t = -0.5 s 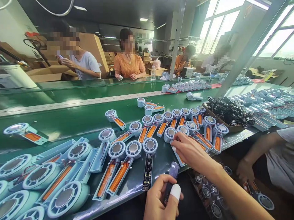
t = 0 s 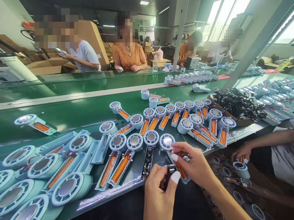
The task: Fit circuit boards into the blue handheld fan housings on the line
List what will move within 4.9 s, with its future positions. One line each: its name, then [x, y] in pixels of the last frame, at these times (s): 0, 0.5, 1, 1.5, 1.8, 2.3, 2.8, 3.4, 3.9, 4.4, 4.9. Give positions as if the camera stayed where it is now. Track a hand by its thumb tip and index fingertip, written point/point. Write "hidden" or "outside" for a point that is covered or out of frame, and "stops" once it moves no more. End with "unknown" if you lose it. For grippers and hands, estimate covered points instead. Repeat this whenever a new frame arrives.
blue handheld fan housing: [173, 154] [173, 156] [172, 153] [172, 154] [172, 154] [174, 155] [174, 155] [174, 155] [173, 161] [173, 157] [174, 157]
black circuit board: [169, 175] [158, 165] [159, 165] [161, 165] [161, 165] [163, 165] [159, 164] [158, 167] [158, 170] [159, 168] [160, 165]
left hand: [174, 170]/[174, 182] [157, 165]/[159, 158] unknown
right hand: [173, 155]/[169, 149] [171, 160]/[162, 152] [172, 161]/[163, 153] [170, 159]/[166, 163] [170, 159]/[166, 164] [171, 162]/[165, 163] [186, 154]/[178, 151] [175, 151]/[173, 147] [170, 162]/[165, 159] [171, 166]/[163, 168] [171, 165]/[164, 169]

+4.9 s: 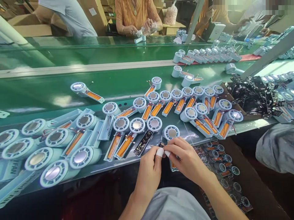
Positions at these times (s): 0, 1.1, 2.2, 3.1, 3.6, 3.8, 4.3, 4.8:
black circuit board: [159, 149] [163, 151] [158, 148] [156, 155] [160, 150] [156, 155] [160, 152] [159, 151]
left hand: [163, 148]/[165, 158] [160, 154]/[165, 146] [155, 153]/[162, 138] [157, 153]/[162, 144] [157, 157]/[163, 145] [159, 153]/[165, 145] stops
right hand: [169, 150]/[163, 152] [172, 146]/[169, 151] [185, 148]/[173, 145] [170, 147]/[164, 149] stops

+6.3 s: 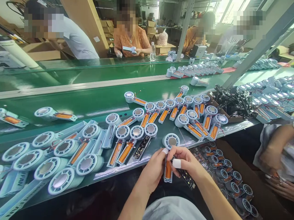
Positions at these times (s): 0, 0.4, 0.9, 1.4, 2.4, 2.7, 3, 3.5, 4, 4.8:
blue handheld fan housing: [170, 154] [169, 152] [163, 150] [165, 154] [164, 154] [166, 154] [166, 154] [164, 155] [166, 155] [167, 151]
black circuit board: [186, 177] [190, 166] [181, 157] [173, 170] [172, 160] [176, 160] [176, 166] [177, 170] [179, 170] [178, 162]
left hand: [169, 149]/[173, 153] [176, 157]/[172, 149] [166, 151]/[164, 147] [166, 154]/[168, 155] [165, 153]/[165, 149] [166, 154]/[169, 148] [170, 151]/[170, 150] [162, 153]/[167, 151] [170, 153]/[171, 153] [171, 153]/[167, 146]
right hand: [172, 164]/[169, 162] [181, 149]/[177, 146] [179, 153]/[172, 153] [168, 172]/[175, 189] [170, 159]/[173, 170] [175, 162]/[172, 153] [176, 169]/[169, 156] [177, 171]/[170, 158] [178, 172]/[171, 160] [176, 162]/[172, 149]

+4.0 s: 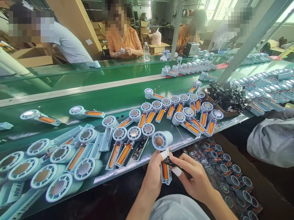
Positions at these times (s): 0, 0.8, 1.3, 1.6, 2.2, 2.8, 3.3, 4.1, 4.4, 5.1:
blue fan housing with circuit board fitted: [144, 139] [144, 139] [144, 139] [144, 139] [144, 139] [150, 137] stops
blue handheld fan housing: [164, 153] [165, 149] [162, 148] [164, 150] [169, 146] [168, 137] stops
black circuit board: [177, 167] [176, 159] [169, 160] [169, 165] [171, 154] [170, 145] stops
left hand: [168, 151]/[169, 151] [169, 151]/[165, 144] [165, 149]/[163, 145] [165, 149]/[164, 145] [166, 148]/[167, 143] [151, 155]/[152, 145] [149, 155]/[150, 146] [149, 151]/[151, 141] stops
right hand: [177, 169]/[168, 157] [175, 159]/[169, 147] [174, 168]/[166, 145] [177, 176]/[169, 146] [172, 163]/[171, 142] [172, 150]/[168, 142] [171, 155]/[168, 143] [167, 150]/[166, 140] stops

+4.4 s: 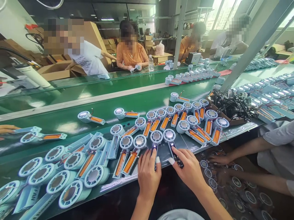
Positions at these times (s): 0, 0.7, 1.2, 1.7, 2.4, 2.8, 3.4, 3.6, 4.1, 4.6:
blue fan housing with circuit board fitted: [155, 145] [156, 146] [156, 145] [169, 140] [162, 99] stops
blue handheld fan housing: [172, 145] [173, 146] [173, 146] [178, 138] [168, 97] stops
black circuit board: [176, 155] [176, 154] [176, 156] [179, 144] [172, 111] [169, 98] stops
blue fan housing with orange battery: [90, 118] [90, 118] [90, 118] [90, 118] [90, 118] [89, 114] [136, 124] [163, 144] [160, 145] [160, 145]
blue fan housing with orange battery: [126, 114] [126, 114] [126, 114] [126, 114] [126, 114] [96, 109] [140, 118] [174, 139] [170, 140] [170, 140]
left hand: [155, 159]/[156, 149] [154, 160]/[155, 149] [158, 162]/[157, 149] [147, 163]/[155, 155] [165, 159]/[162, 153] [162, 159]/[161, 153] [155, 161]/[158, 155] [151, 155]/[154, 151] [157, 151]/[156, 147] [152, 154]/[162, 157]
right hand: [173, 158]/[171, 148] [173, 158]/[171, 148] [173, 161]/[172, 146] [171, 146]/[170, 142] [144, 111]/[144, 108] [116, 115]/[119, 113] [144, 133]/[148, 133] [166, 154]/[166, 152] [224, 107]/[226, 107] [166, 168]/[158, 170]

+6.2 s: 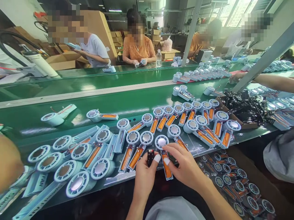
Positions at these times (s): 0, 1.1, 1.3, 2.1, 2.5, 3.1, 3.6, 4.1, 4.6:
black circuit board: [151, 158] [152, 158] [151, 158] [156, 162] [156, 158] [156, 160] [153, 157] [154, 162] [155, 162]
left hand: [160, 154]/[159, 155] [157, 155]/[158, 166] [159, 156]/[158, 164] [155, 163]/[161, 165] [152, 165]/[159, 161] [154, 162]/[161, 165] [150, 165]/[155, 150] [150, 171]/[163, 159] [153, 166]/[157, 163]
right hand: [169, 158]/[160, 150] [163, 157]/[157, 158] [164, 159]/[157, 158] [163, 157]/[162, 161] [162, 155]/[160, 158] [161, 157]/[158, 159] [178, 163]/[172, 153] [164, 151]/[160, 146] [162, 156]/[157, 157]

